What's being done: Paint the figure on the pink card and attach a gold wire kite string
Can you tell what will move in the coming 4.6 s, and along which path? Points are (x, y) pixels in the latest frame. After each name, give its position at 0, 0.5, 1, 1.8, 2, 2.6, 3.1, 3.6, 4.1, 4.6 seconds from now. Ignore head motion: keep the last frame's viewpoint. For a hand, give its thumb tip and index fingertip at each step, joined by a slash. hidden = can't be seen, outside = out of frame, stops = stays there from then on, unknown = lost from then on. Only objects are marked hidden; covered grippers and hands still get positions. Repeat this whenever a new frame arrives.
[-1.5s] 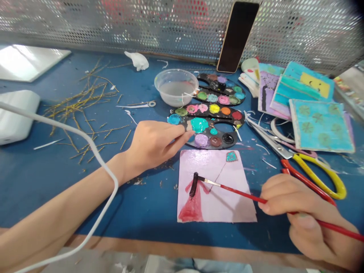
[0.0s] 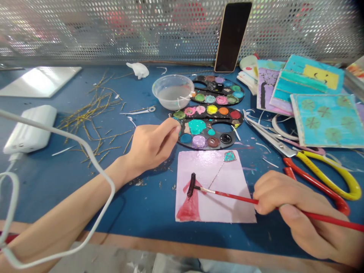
red-handled paintbrush: (275, 206) (273, 209) (273, 214) (271, 217) (272, 218) (271, 214) (331, 246) (342, 231) outside (284, 154)
left hand: (176, 130)/(178, 134) (177, 130)/(178, 134) (178, 131)/(179, 135) (177, 131)/(178, 135) (177, 131)/(179, 135) (177, 131)/(178, 135) (167, 118)/(170, 119) (157, 114)/(156, 115) (136, 88)/(146, 106) (150, 104)/(153, 122)
right hand: (278, 206)/(260, 213) (275, 210)/(260, 218) (278, 210)/(261, 223) (284, 216)/(260, 225) (285, 219)/(262, 228) (290, 218)/(263, 223) (317, 245)/(276, 220) (318, 213)/(295, 195) unknown

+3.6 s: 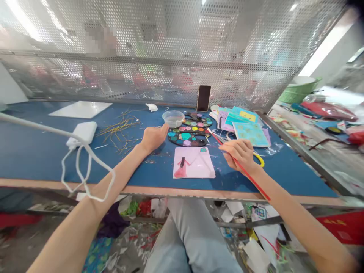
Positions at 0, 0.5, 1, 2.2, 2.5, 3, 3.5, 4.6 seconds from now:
red-handled paintbrush: (232, 157) (236, 122) (214, 135) (173, 101) (172, 102) (173, 99) (176, 99) (172, 110)
left hand: (166, 128)/(164, 130) (161, 115)/(161, 124) (164, 122)/(163, 133) (161, 127)/(164, 119) stops
right hand: (224, 152)/(220, 149) (227, 117)/(217, 127) (214, 122)/(208, 139) (168, 102)/(171, 110) (167, 102)/(170, 110) (167, 100)/(171, 110) (171, 97)/(174, 107) (169, 111)/(170, 111)

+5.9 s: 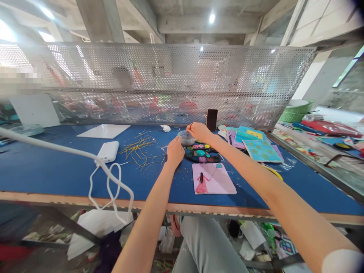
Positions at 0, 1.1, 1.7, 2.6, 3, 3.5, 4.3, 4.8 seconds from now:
red-handled paintbrush: (191, 129) (204, 123) (207, 123) (223, 132) (220, 135) (218, 136) (218, 136) (226, 132)
right hand: (187, 129)/(187, 132) (197, 123)/(194, 127) (203, 123)/(199, 128) (217, 131)/(213, 139) (213, 135)/(209, 141) (211, 136)/(209, 143) (212, 135)/(208, 142) (218, 130)/(213, 138)

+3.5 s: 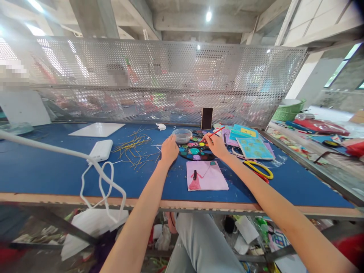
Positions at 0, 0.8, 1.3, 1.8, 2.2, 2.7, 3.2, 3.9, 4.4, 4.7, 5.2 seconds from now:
red-handled paintbrush: (212, 135) (212, 135) (219, 131) (214, 135) (212, 136) (212, 137) (214, 134) (214, 135) (213, 135) (214, 135) (222, 136)
left hand: (174, 143)/(176, 135) (173, 143)/(176, 135) (174, 143)/(176, 135) (174, 144)/(176, 135) (174, 144)/(176, 135) (174, 144)/(176, 135) (174, 144)/(177, 135) (174, 144)/(176, 135) (174, 144)/(176, 135) (174, 144)/(177, 136) (175, 130)/(178, 128)
right hand: (205, 134)/(203, 141) (205, 134)/(202, 141) (211, 129)/(207, 136) (205, 135)/(205, 139) (204, 136)/(203, 141) (202, 137)/(202, 141) (204, 135)/(203, 139) (205, 136)/(203, 140) (204, 135)/(203, 140) (204, 135)/(203, 140) (219, 130)/(220, 136)

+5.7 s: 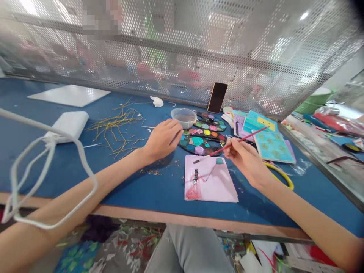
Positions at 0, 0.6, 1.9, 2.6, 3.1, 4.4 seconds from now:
red-handled paintbrush: (230, 145) (233, 160) (230, 161) (232, 159) (245, 109) (222, 105)
left hand: (183, 132)/(182, 136) (189, 144)/(182, 152) (190, 144)/(182, 152) (189, 144)/(182, 152) (181, 137)/(179, 143) (181, 139)/(179, 144)
right hand: (232, 138)/(227, 145) (233, 158)/(225, 165) (232, 158)/(224, 164) (238, 154)/(232, 159) (224, 115)/(220, 121) (209, 111)/(207, 119)

